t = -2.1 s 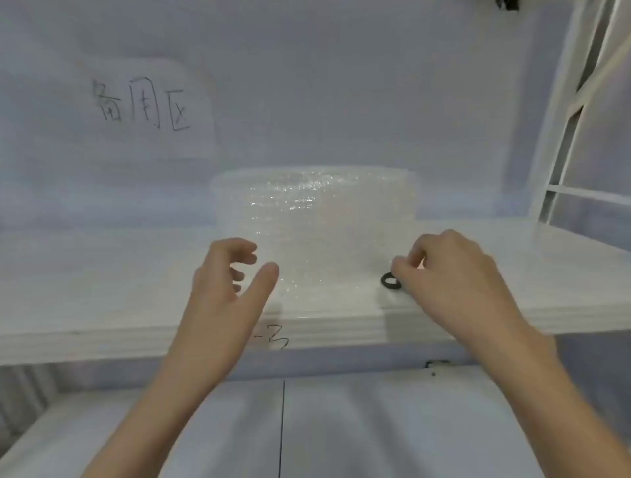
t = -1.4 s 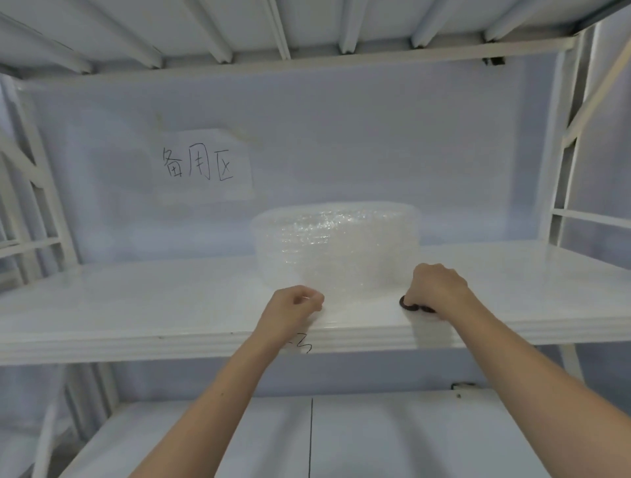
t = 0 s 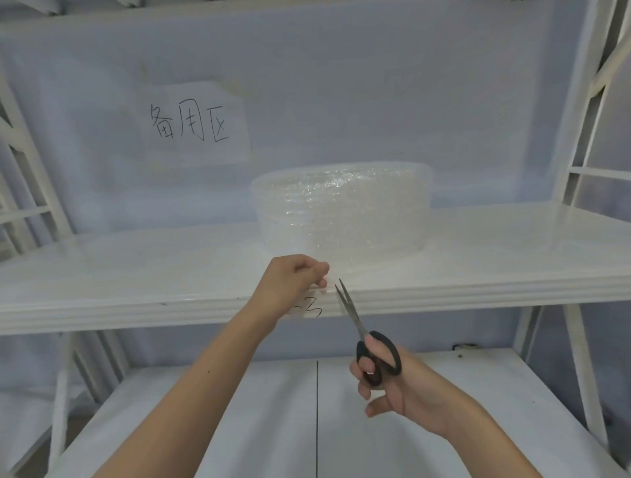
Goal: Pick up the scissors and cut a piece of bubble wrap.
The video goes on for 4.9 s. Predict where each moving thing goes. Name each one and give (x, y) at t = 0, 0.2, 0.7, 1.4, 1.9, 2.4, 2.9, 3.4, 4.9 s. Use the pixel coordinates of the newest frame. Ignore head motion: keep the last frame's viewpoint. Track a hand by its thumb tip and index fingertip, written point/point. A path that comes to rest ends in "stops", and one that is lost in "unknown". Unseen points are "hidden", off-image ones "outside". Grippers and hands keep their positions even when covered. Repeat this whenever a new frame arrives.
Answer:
black-handled scissors: (367, 340) (364, 336) (351, 299) (352, 297) (346, 294) (341, 281) (342, 280) (344, 264) (344, 260)
left hand: (326, 262)/(327, 273) (330, 260)/(332, 272) (328, 255)/(332, 274) (331, 258)/(338, 277) (329, 263)/(331, 286) (329, 260)/(331, 283) (324, 242)/(329, 258) (330, 247)/(337, 263) (321, 225)/(330, 243)
right hand: (356, 335)/(370, 370) (358, 331)/(366, 370) (344, 294)/(350, 326) (347, 293)/(351, 327) (339, 287)/(347, 318) (336, 276)/(340, 307) (335, 277)/(344, 308) (335, 259)/(342, 293) (336, 260)/(345, 292)

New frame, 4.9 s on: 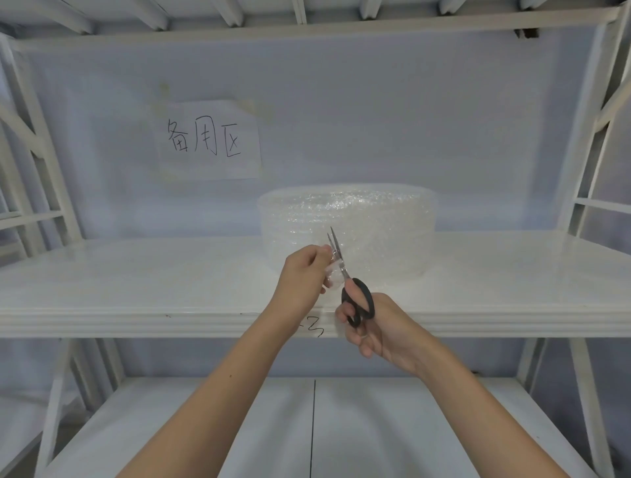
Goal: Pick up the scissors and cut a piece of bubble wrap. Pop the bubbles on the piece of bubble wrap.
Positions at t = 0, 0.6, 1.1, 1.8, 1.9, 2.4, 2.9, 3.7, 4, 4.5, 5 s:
black-handled scissors: (349, 283) (341, 267) (337, 251) (421, 275) (418, 279) stops
small clear bubble wrap piece: hidden (339, 308) (331, 316) (301, 271) (303, 266) (293, 265) (256, 277) (238, 273) (235, 271) (232, 262) (226, 259)
left hand: (327, 246)/(336, 263) (327, 256)/(336, 275) (323, 270)/(331, 290) (297, 249)/(306, 250) (301, 243)/(310, 245) (294, 240)/(303, 242) (244, 253)/(250, 246) (218, 274)/(239, 256) (222, 273)/(227, 266) (229, 269)/(234, 273) (222, 267)/(226, 269)
right hand: (341, 282)/(349, 314) (330, 264)/(332, 299) (322, 253)/(332, 284) (428, 265)/(443, 289) (429, 268)/(442, 288) (287, 265)/(291, 260) (253, 267)/(251, 274) (242, 249)/(240, 252) (230, 253)/(229, 255) (225, 242)/(222, 242) (222, 240)/(222, 234)

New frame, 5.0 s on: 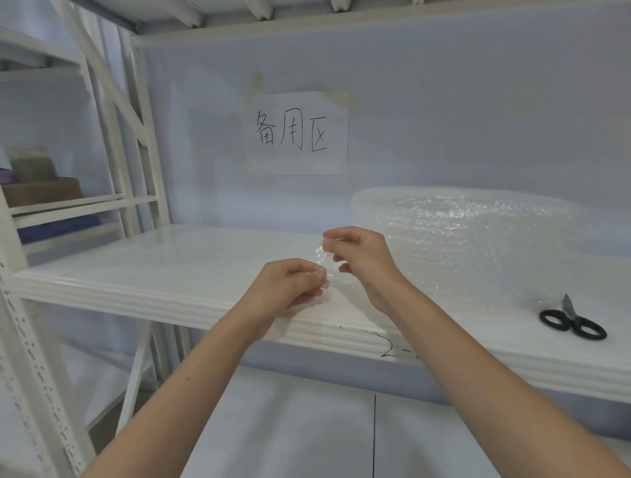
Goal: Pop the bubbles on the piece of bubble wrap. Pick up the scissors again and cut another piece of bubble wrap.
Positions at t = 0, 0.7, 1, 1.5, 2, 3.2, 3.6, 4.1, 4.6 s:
black-handled scissors: (573, 320) (573, 320) (573, 320) (573, 320) (574, 316) (556, 415) (529, 389) (512, 363) (503, 370)
small clear bubble wrap piece: (322, 262) (268, 273) stops
left hand: (323, 272)/(326, 275) (249, 287)/(252, 294) (242, 278)/(249, 275) (367, 277)/(370, 284) (472, 299)/(466, 312) (473, 310)/(475, 321) (481, 308)/(484, 324) (479, 311)/(480, 324) (473, 318)/(476, 333)
right hand: (324, 242)/(323, 236) (278, 263)/(279, 261) (282, 256)/(280, 260) (449, 278)/(476, 313) (576, 318)/(604, 325) (541, 412)/(558, 466) (533, 383)/(527, 437) (504, 363)/(521, 402) (495, 369)/(513, 414)

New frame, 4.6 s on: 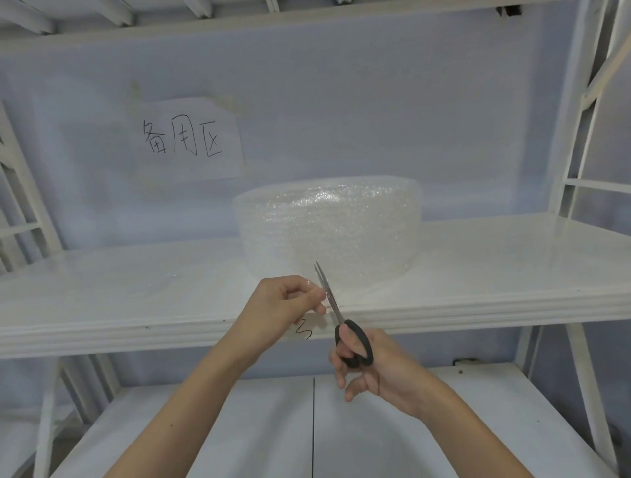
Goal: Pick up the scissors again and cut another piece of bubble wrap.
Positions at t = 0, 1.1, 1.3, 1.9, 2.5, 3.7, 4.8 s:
black-handled scissors: (343, 325) (334, 317) (332, 319) (333, 320) (333, 306) (332, 269) (434, 231)
small clear bubble wrap piece: hidden hidden hidden hidden hidden (318, 299) (302, 306)
left hand: (323, 288)/(325, 300) (322, 301)/(320, 315) (317, 267)/(322, 300) (310, 265)/(315, 286) (314, 266)/(314, 289) (327, 287)/(327, 310) (300, 290)/(301, 280)
right hand: (333, 326)/(351, 359) (320, 321)/(327, 355) (319, 323)/(333, 358) (322, 324)/(338, 356) (314, 314)/(338, 341) (318, 267)/(333, 304) (406, 240)/(413, 262)

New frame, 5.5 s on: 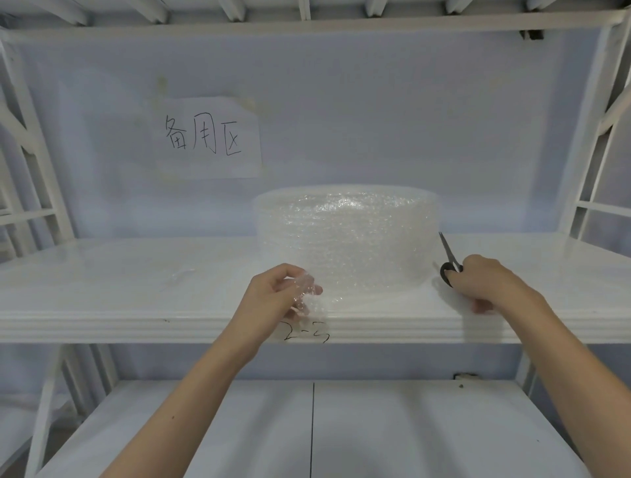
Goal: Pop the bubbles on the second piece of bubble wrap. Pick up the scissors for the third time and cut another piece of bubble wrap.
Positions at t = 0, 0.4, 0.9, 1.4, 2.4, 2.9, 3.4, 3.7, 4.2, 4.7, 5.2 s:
black-handled scissors: (452, 264) (443, 278) (443, 283) (443, 283) (443, 283) (443, 283) (443, 283) (443, 283) (443, 283) (446, 279) (463, 275)
small clear bubble wrap piece: (309, 303) (310, 304) (300, 294) (260, 294) (239, 297) (214, 289) (194, 277) (203, 274) stops
left hand: (311, 277)/(313, 285) (308, 284)/(308, 280) (292, 275)/(293, 273) (244, 273)/(251, 275) (236, 271)/(236, 270) (206, 280)/(201, 274) (168, 273)/(174, 274) (188, 269)/(191, 269) (311, 277)/(313, 278) (346, 284)/(349, 282) (346, 287)/(356, 285)
right hand: (447, 268)/(465, 284) (442, 269)/(467, 284) (321, 250)/(321, 273) (251, 275)/(257, 276) (241, 272)/(243, 275) (215, 264)/(217, 266) (208, 253)/(214, 262) (222, 252)/(216, 261) (427, 266)/(436, 285) (450, 282)/(467, 279) (459, 275)/(492, 284)

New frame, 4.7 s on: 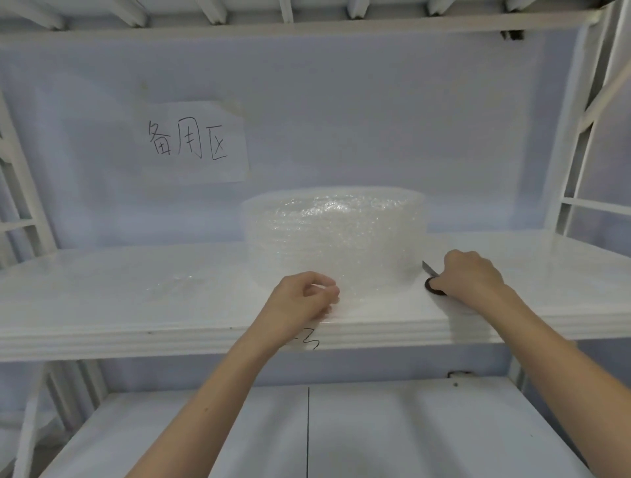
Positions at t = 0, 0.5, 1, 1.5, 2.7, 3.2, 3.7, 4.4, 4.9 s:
black-handled scissors: (435, 280) (452, 276) (416, 338) (379, 374) (359, 326) (357, 326) (353, 309) (354, 310) (355, 318)
left hand: (334, 290)/(337, 287) (334, 292)/(344, 290) (337, 306)/(343, 298) (333, 301)/(335, 310) (345, 317)/(348, 325) (337, 274)/(339, 289) (337, 282)/(341, 297) (332, 254)/(334, 277) (326, 253)/(335, 275)
right hand: (440, 283)/(455, 280) (448, 275)/(480, 284) (404, 357)/(398, 368) (378, 371)/(376, 418) (348, 326)/(359, 361) (346, 327)/(356, 365) (341, 311)/(348, 345) (344, 312)/(348, 346) (343, 322)/(352, 356)

